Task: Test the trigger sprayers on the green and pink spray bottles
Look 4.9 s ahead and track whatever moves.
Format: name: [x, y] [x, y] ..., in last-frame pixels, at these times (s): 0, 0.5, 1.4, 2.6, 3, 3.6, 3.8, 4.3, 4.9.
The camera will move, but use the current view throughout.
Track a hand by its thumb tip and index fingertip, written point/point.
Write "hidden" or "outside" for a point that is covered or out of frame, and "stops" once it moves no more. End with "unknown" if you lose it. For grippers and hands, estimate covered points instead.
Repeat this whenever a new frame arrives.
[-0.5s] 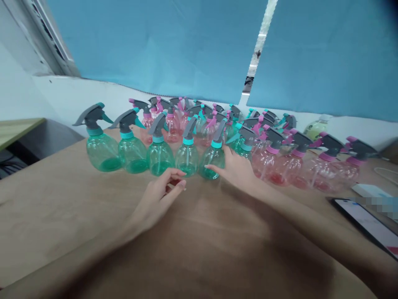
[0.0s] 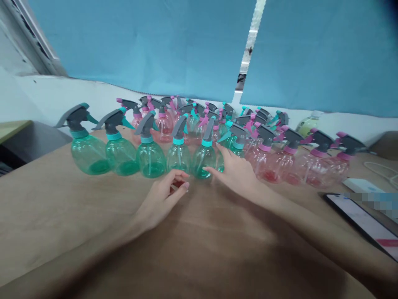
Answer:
green spray bottle: [236, 149] [234, 153] [242, 172] [233, 186] stops
left hand: [188, 183]/[187, 181] [220, 182]/[219, 181] [266, 161]/[235, 132] [246, 173]/[259, 156] [248, 174]/[260, 160] [251, 174]/[257, 167] [251, 175]/[259, 161] [245, 175]/[255, 163] [246, 175]/[254, 165]
right hand: [206, 167]/[216, 145] [242, 161]/[249, 148] [239, 184]/[246, 164] [253, 218]/[246, 193] [255, 220]/[246, 192] [256, 218]/[246, 192] [256, 217]/[246, 191] [256, 214]/[246, 191] [258, 212]/[246, 192]

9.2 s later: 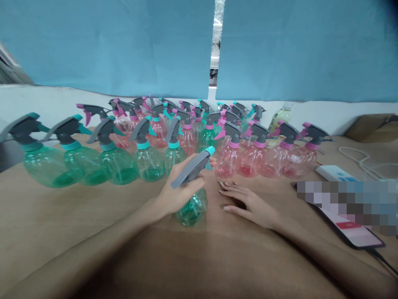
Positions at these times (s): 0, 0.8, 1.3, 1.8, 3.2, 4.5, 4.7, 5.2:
left hand: [204, 178]/[210, 169] [204, 179]/[207, 173] [202, 179]/[206, 173] [203, 179]/[208, 175] [202, 177]/[211, 165] [205, 178]/[210, 172] [205, 181]/[210, 176] [206, 182]/[207, 177]

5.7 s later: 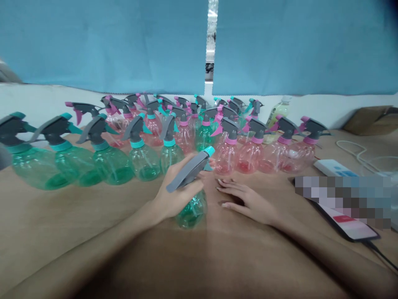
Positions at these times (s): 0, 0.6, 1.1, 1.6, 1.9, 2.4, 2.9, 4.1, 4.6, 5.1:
green spray bottle: [190, 194] [192, 193] [192, 193] [191, 193] [191, 195] [192, 197] [195, 197] [197, 166] [200, 153] [198, 153]
left hand: [201, 180]/[207, 170] [203, 180]/[206, 172] [202, 181]/[207, 169] [204, 180]/[211, 167] [205, 182]/[206, 176] [205, 181]/[207, 175] [208, 176]/[212, 158] [185, 204]/[183, 175] [173, 212]/[181, 196] [187, 204]/[192, 191]

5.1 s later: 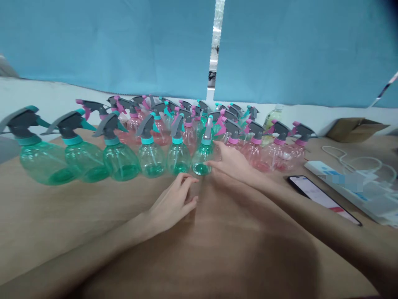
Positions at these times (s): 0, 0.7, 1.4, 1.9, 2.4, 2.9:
green spray bottle: [204, 150] [214, 139] stops
pink spray bottle: [231, 144] [229, 148] [235, 155] [244, 183] [214, 185] [214, 181]
left hand: [195, 197]/[199, 186] [228, 195]/[232, 185] [238, 178]/[235, 172] [258, 175]/[241, 146] [221, 165]/[226, 152] [220, 166]/[223, 164]
right hand: [207, 163]/[213, 143] [228, 152]/[237, 140] [229, 158]/[236, 145] [226, 204]/[236, 173] [220, 222]/[225, 169] [230, 206]/[223, 182]

